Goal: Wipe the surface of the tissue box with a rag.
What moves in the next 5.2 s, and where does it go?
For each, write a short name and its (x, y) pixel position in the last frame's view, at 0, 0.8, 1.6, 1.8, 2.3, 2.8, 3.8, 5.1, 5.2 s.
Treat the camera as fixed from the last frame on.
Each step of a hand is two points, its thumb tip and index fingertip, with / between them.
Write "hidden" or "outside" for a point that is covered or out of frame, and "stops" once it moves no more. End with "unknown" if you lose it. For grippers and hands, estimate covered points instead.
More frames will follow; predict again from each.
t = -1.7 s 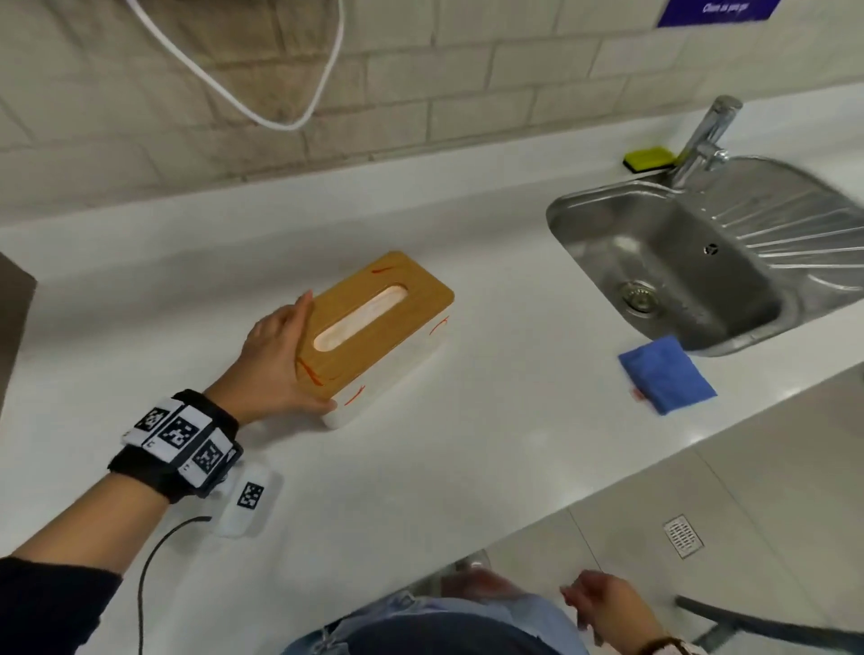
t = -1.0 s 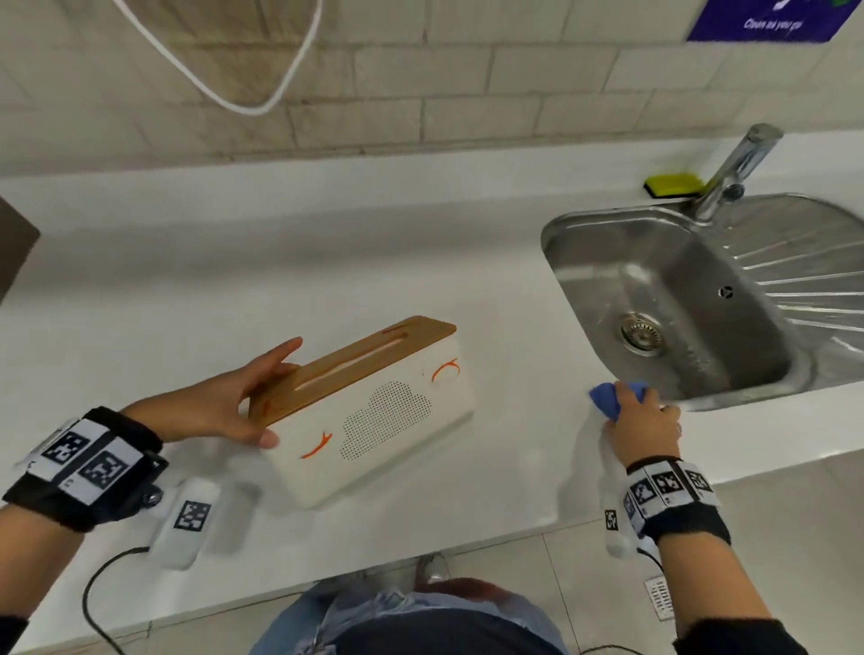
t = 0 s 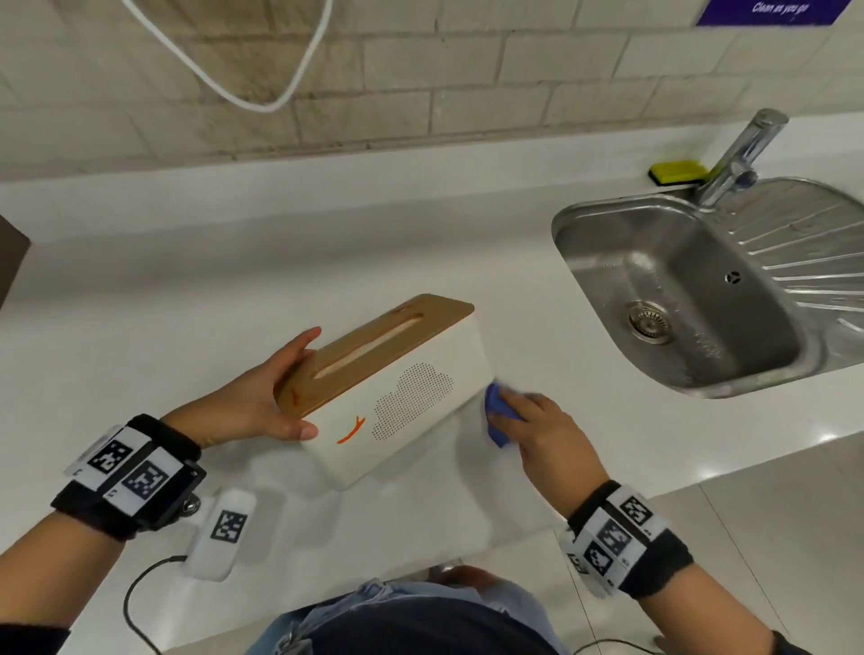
white tissue box with wooden lid: (386, 386) (389, 346) (340, 372) (319, 349) (308, 339) (303, 364) (290, 377) (198, 435) (197, 435)
blue rag: (499, 413) (321, 410) (471, 409) (473, 400) (424, 305) (383, 353) (401, 383) (314, 398) (280, 362)
left hand: (321, 439)/(328, 332) (301, 392)/(296, 317) (269, 453)/(283, 308) (233, 400)/(220, 269) (408, 399)/(364, 350) (376, 451)/(347, 384) (331, 474)/(330, 405) (183, 517)/(134, 419) (185, 528)/(132, 418)
right hand: (518, 435)/(490, 407) (346, 425)/(314, 419) (491, 411)/(467, 388) (495, 411)/(467, 380) (443, 314)/(415, 301) (401, 357)/(395, 371) (442, 374)/(399, 386) (320, 381)/(328, 405) (296, 361)/(272, 362)

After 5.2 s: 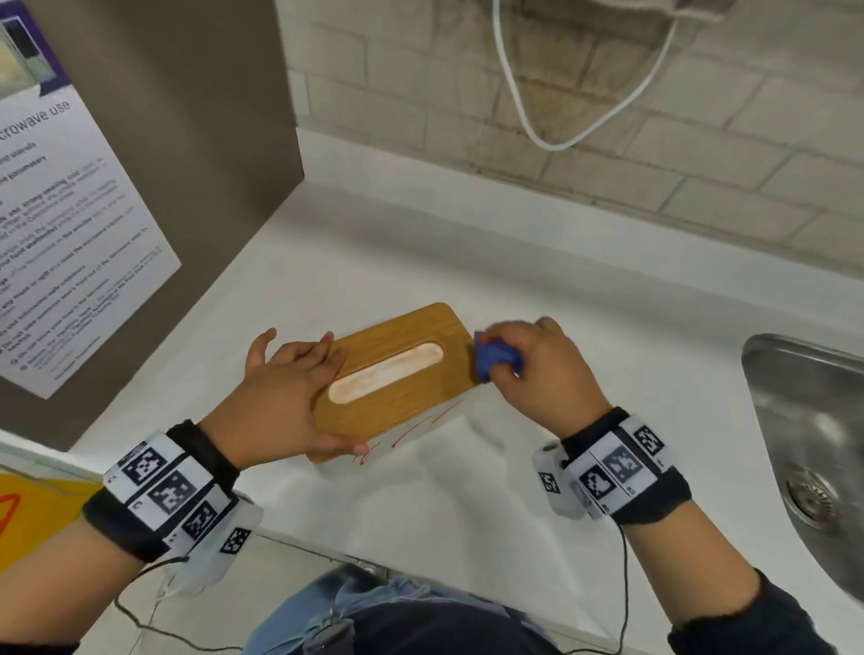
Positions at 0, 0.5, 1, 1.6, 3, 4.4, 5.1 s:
white tissue box with wooden lid: (396, 381) (391, 381) (429, 388) (467, 385) (463, 383) (451, 360) (479, 370)
blue rag: (494, 357) (461, 330) (575, 376) (502, 378) (532, 353) (569, 421) (643, 466)
left hand: (369, 450)/(351, 342) (356, 464)/(347, 342) (376, 412)/(390, 341) (414, 375)/(445, 343) (415, 366)/(440, 342) (429, 417)/(409, 368) (437, 440)/(474, 389)
right hand: (501, 362)/(477, 353) (472, 339)/(454, 332) (582, 395)/(575, 355) (480, 400)/(502, 362) (551, 353)/(534, 345) (600, 375)/(589, 387) (673, 418)/(655, 421)

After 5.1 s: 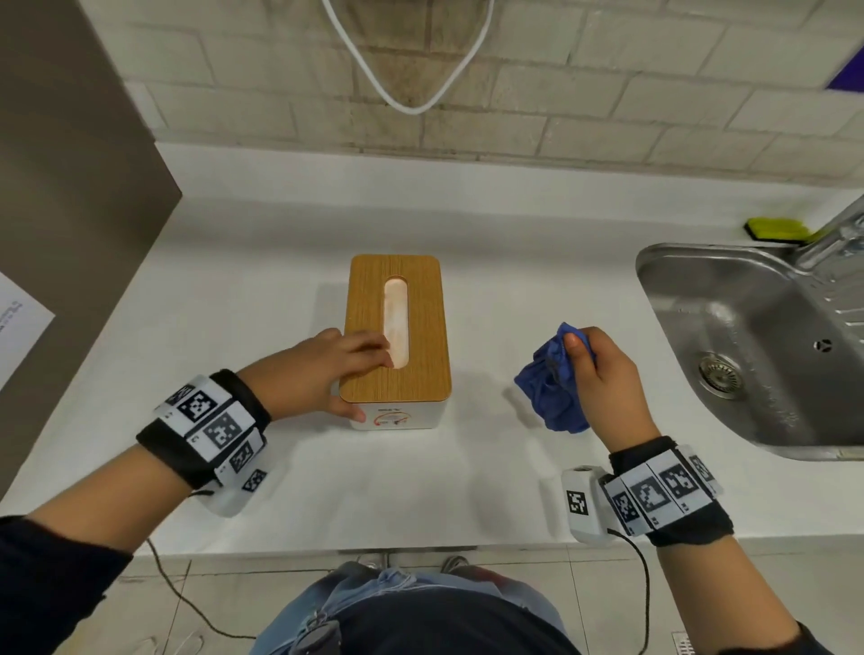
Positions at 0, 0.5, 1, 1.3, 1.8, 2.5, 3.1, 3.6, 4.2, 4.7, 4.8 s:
white tissue box with wooden lid: (396, 339) (411, 325) (384, 286) (401, 272) (396, 286) (398, 277) (397, 323) (338, 345) (296, 341) (391, 308) (375, 311)
blue rag: (555, 382) (473, 317) (421, 272) (376, 294) (437, 324) (430, 358) (473, 371) (456, 384) (462, 399) (490, 272) (445, 250)
left hand: (370, 416)/(396, 359) (396, 281)/(405, 283) (379, 234)/(393, 249) (375, 235)/(392, 249) (379, 232)/(393, 246) (379, 223)/(390, 238) (398, 332)/(410, 288) (276, 406)/(308, 387) (406, 320)/(372, 288) (347, 302)/(373, 276) (329, 290)/(358, 271)
right hand: (569, 333)/(556, 341) (474, 313)/(462, 318) (371, 293)/(400, 247) (348, 317)/(350, 281) (417, 325)/(421, 304) (411, 361)/(414, 344) (457, 375)/(461, 366) (447, 385)/(450, 380) (453, 400)/(454, 401) (469, 271)/(482, 267) (423, 256)/(442, 237)

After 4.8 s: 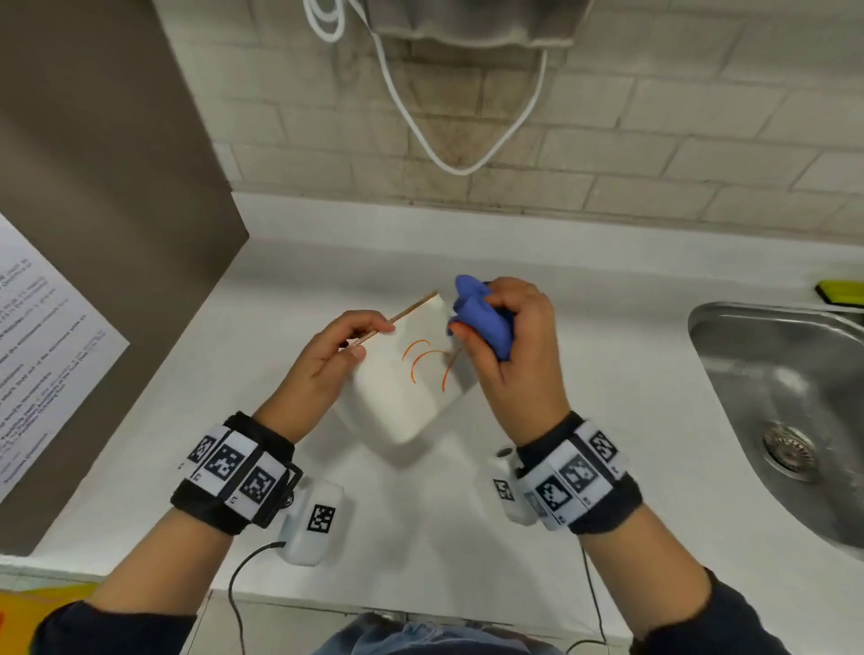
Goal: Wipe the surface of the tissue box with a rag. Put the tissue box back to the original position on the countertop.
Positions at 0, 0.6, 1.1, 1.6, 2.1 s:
white tissue box with wooden lid: (409, 369) (350, 339) (342, 347) (352, 349) (383, 373)
blue rag: (481, 317) (366, 333) (363, 316) (401, 319) (490, 440)
left hand: (367, 346)/(396, 329) (322, 301)/(349, 279) (323, 303)/(351, 287) (327, 310)/(358, 293) (333, 334)/(365, 317)
right hand: (459, 322)/(479, 304) (347, 351)/(344, 323) (352, 328)/(354, 307) (390, 329)/(399, 319) (485, 450)/(480, 438)

